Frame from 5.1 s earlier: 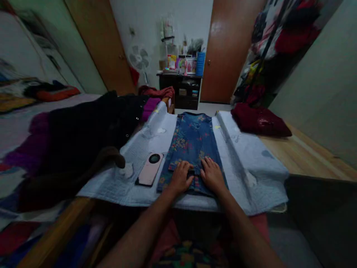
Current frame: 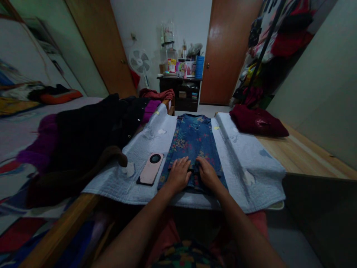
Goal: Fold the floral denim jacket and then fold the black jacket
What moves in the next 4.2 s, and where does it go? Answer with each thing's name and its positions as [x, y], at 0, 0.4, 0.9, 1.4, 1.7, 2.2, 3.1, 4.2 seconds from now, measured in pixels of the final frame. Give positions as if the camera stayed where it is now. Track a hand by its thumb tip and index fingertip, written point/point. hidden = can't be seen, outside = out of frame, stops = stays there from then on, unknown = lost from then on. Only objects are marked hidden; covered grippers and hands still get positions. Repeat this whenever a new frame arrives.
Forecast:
left hand: [190, 173]/[192, 162] [192, 171]/[193, 166] [193, 170]/[195, 165] stops
right hand: [201, 167]/[195, 159] [198, 173]/[196, 170] [198, 173]/[195, 170] [199, 174]/[197, 162] [198, 174]/[194, 166] [198, 175]/[194, 163] [198, 175]/[194, 166] [199, 175]/[195, 163]

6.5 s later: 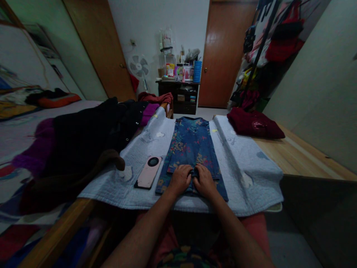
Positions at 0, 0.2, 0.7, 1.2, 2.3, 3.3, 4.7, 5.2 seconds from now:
left hand: [190, 175]/[194, 171] [190, 175]/[194, 171] [190, 175]/[194, 171] [190, 176]/[195, 170] [185, 195]/[192, 172] [185, 189]/[191, 177] [185, 187]/[192, 172] [185, 185]/[192, 172]
right hand: [196, 177]/[194, 167] [196, 177]/[193, 168] [196, 178]/[193, 169] [197, 177]/[193, 166] [195, 199]/[191, 172] [197, 196]/[190, 172] [195, 190]/[190, 171] [200, 183]/[190, 172]

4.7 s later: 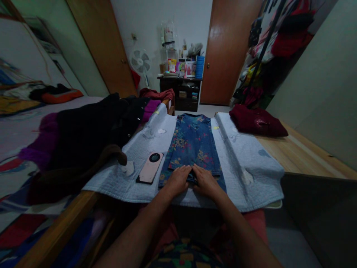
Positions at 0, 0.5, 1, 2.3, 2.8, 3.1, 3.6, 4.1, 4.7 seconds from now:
left hand: [185, 182]/[193, 169] [186, 181]/[192, 168] [186, 180]/[193, 169] [186, 173]/[188, 170] [188, 168]/[190, 164] [188, 167]/[190, 165] [190, 176]/[194, 169] [189, 172]/[191, 170] [187, 170]/[189, 169]
right hand: [195, 186]/[191, 168] [200, 179]/[191, 168] [202, 176]/[198, 176] [190, 173]/[190, 164] [192, 168]/[189, 161] [192, 166]/[190, 165] [192, 164]/[191, 166] [193, 174]/[190, 164] [193, 173]/[190, 163]

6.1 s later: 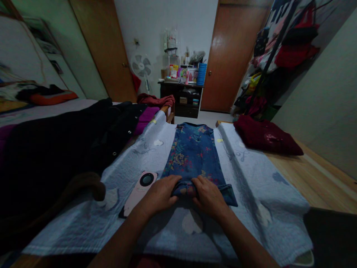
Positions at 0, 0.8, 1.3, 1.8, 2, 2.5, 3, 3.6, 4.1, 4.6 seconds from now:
floral denim jacket: [195, 163] [194, 160] [193, 147] [199, 152] [198, 150] [198, 148] [196, 147] [200, 149] stops
left hand: [175, 198]/[183, 179] [172, 191]/[172, 166] [184, 162]/[181, 142] [198, 155]/[199, 149] [203, 148]/[199, 147] [197, 143]/[200, 140] [193, 141]/[198, 139] [197, 150]/[205, 147] [199, 154]/[203, 154] [194, 153]/[201, 152]
right hand: [196, 195]/[191, 184] [199, 179]/[195, 170] [203, 159]/[199, 152] [202, 151]/[200, 145] [201, 147]/[200, 143] [210, 148]/[208, 143] [215, 139]/[213, 141] [221, 152]/[216, 148] [226, 158]/[218, 152] [223, 155]/[221, 152]

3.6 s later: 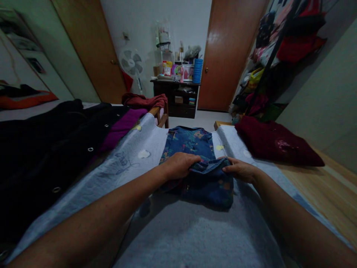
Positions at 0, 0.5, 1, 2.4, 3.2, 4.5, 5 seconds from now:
floral denim jacket: [195, 166] [197, 166] [197, 167] [195, 150] [187, 148] stops
left hand: [191, 168]/[202, 164] [193, 176]/[199, 176] [187, 176]/[195, 173] [190, 131]/[191, 130] [177, 130]/[166, 122] [190, 141]/[188, 135] [180, 142]/[172, 134]
right hand: [224, 171]/[216, 162] [232, 182]/[220, 171] [228, 179]/[223, 173] [204, 132]/[206, 131] [187, 142]/[189, 139] [197, 138]/[200, 133] [204, 140]/[210, 136]

